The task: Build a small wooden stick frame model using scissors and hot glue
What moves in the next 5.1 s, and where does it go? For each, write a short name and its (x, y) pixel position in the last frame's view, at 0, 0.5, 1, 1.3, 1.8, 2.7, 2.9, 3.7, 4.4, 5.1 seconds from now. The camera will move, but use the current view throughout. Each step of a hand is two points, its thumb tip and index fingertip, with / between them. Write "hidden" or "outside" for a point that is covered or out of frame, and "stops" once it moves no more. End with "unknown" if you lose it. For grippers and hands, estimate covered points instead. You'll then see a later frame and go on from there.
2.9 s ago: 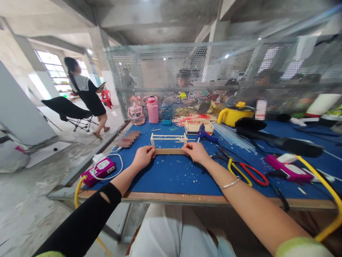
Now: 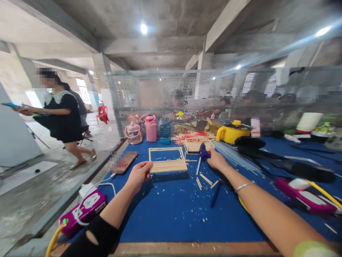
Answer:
wooden stick frame model: (168, 161) (168, 162) (168, 164) (164, 163) (165, 163) (149, 146) (158, 150) (171, 161) (168, 158) (170, 160)
blue hot glue gun: (204, 152) (224, 133) (226, 142) (201, 149) (197, 155) (197, 155) (197, 155) (213, 141) (212, 152) (201, 159)
scissors with red and yellow handles: (239, 196) (239, 196) (239, 196) (239, 196) (238, 192) (184, 184) (182, 174) stops
left hand: (154, 161)/(154, 166) (156, 163)/(155, 167) (156, 164)/(155, 168) (153, 162)/(152, 166) (154, 163)/(153, 166) (138, 154)/(138, 158) (146, 156)/(146, 159) (156, 163)/(157, 166) (157, 162)/(153, 164) (162, 170)/(160, 169)
right hand: (205, 155)/(207, 152) (219, 138)/(219, 135) (219, 145)/(220, 144) (200, 154)/(202, 149) (239, 192)/(236, 186) (187, 188)/(187, 178) (188, 168)/(190, 171) (210, 146)/(212, 149) (209, 164)/(210, 172) (204, 166)/(204, 171)

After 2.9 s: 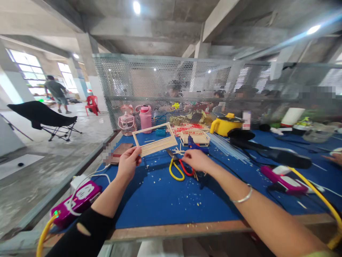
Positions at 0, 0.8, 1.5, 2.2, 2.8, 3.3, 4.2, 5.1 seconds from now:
wooden stick frame model: (155, 140) (168, 152) (165, 148) (167, 151) (168, 152) (169, 151) (169, 151) (179, 154)
blue hot glue gun: (192, 143) (209, 131) (209, 142) (198, 149) (197, 151) (198, 151) (198, 151) (193, 153)
left hand: (143, 147)/(142, 150) (153, 153)/(153, 156) (154, 152)/(150, 155) (159, 159)/(157, 160) (160, 160)/(158, 160) (160, 160)/(159, 160) (161, 160)/(159, 159) (166, 160)/(159, 162)
right hand: (184, 158)/(186, 160) (206, 136)/(207, 140) (206, 153)/(206, 161) (200, 155)/(199, 160) (200, 157)/(198, 159) (200, 157)/(199, 158) (200, 157)/(197, 156) (196, 162)/(191, 169)

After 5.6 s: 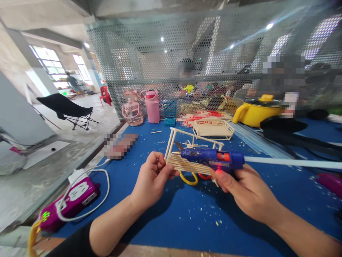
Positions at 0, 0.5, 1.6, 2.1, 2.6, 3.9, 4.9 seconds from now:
wooden stick frame model: (192, 156) (192, 156) (153, 130) (174, 144) (179, 153) (181, 164) (192, 183)
left hand: (173, 163)/(163, 165) (173, 163)/(163, 165) (143, 144)/(136, 143) (158, 153)/(151, 150) (164, 161)/(156, 158) (150, 160)/(152, 158) (152, 171)/(157, 172)

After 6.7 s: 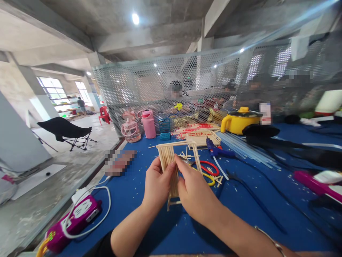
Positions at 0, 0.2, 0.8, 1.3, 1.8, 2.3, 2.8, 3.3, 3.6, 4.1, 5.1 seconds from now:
wooden stick frame model: (176, 170) (177, 169) (177, 170) (175, 169) (175, 169) (174, 169) (160, 167) (164, 171) (168, 173) (170, 176) (166, 178)
short wooden stick: hidden hidden hidden hidden hidden hidden hidden hidden (184, 147) (167, 155) (159, 150)
left hand: (176, 161)/(174, 157) (176, 161)/(173, 157) (177, 162)/(174, 159) (174, 162)/(172, 161) (175, 163)/(173, 162) (174, 163)/(171, 162) (154, 153)/(152, 155) (159, 155)/(156, 158) (161, 156)/(159, 159) (164, 158)/(164, 161) (161, 158)/(164, 158)
right hand: (180, 176)/(171, 154) (180, 179)/(172, 155) (179, 178)/(171, 156) (178, 182)/(172, 157) (180, 184)/(170, 159) (178, 185)/(169, 160) (191, 150)/(191, 153) (180, 152)/(183, 148) (184, 141)/(184, 145) (174, 156)/(170, 159) (162, 153)/(159, 157)

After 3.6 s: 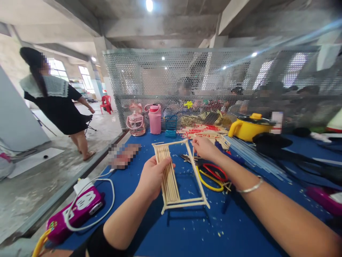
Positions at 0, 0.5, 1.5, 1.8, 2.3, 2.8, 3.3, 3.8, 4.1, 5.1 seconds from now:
wooden stick frame model: (179, 176) (182, 179) (178, 180) (177, 180) (177, 180) (178, 180) (170, 158) (173, 159) (172, 159) (171, 157)
short wooden stick: (193, 148) (184, 157) (174, 150) (172, 152) (171, 152) (172, 152) (189, 170) (185, 178) stops
left hand: (174, 157)/(170, 159) (177, 159)/(175, 162) (174, 159)/(176, 158) (172, 161)/(176, 160) (174, 160)/(176, 157) (175, 160)/(178, 158) (166, 152)/(162, 151) (168, 155)/(165, 153) stops
right hand: (194, 143)/(193, 146) (193, 160)/(186, 162) (177, 153)/(173, 158) (174, 158)/(170, 161) (173, 161)/(169, 166) (176, 158)/(171, 164) (199, 182)/(194, 184) (195, 184)/(188, 184) (192, 185)/(185, 185) (195, 182)/(186, 181)

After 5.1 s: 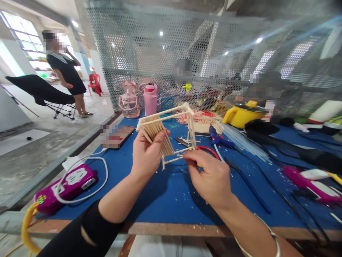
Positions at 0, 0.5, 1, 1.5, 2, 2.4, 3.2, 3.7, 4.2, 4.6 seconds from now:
wooden stick frame model: (169, 133) (175, 145) (184, 161) (190, 149) (184, 155) (196, 174) (196, 177) (196, 180) (191, 180) (192, 181)
short wooden stick: (181, 155) (204, 150) (207, 147) (210, 142) (215, 135) (211, 138) (200, 147) (200, 143) (203, 144) (196, 148)
left hand: (166, 131)/(163, 129) (166, 141)/(168, 139) (184, 149)/(187, 155) (170, 168)/(161, 155) (162, 140)/(161, 142) (182, 141)/(176, 141) (189, 153)/(174, 131) (189, 151)/(171, 126) (187, 154)/(177, 135) (190, 160)/(177, 131)
right hand: (191, 158)/(183, 158) (211, 148)/(214, 141) (230, 142)/(234, 136) (199, 120)/(211, 121) (238, 123)/(250, 123) (219, 142)/(232, 136) (210, 151)/(217, 152) (209, 145)/(216, 144) (209, 144)/(216, 142) (204, 154)/(209, 154)

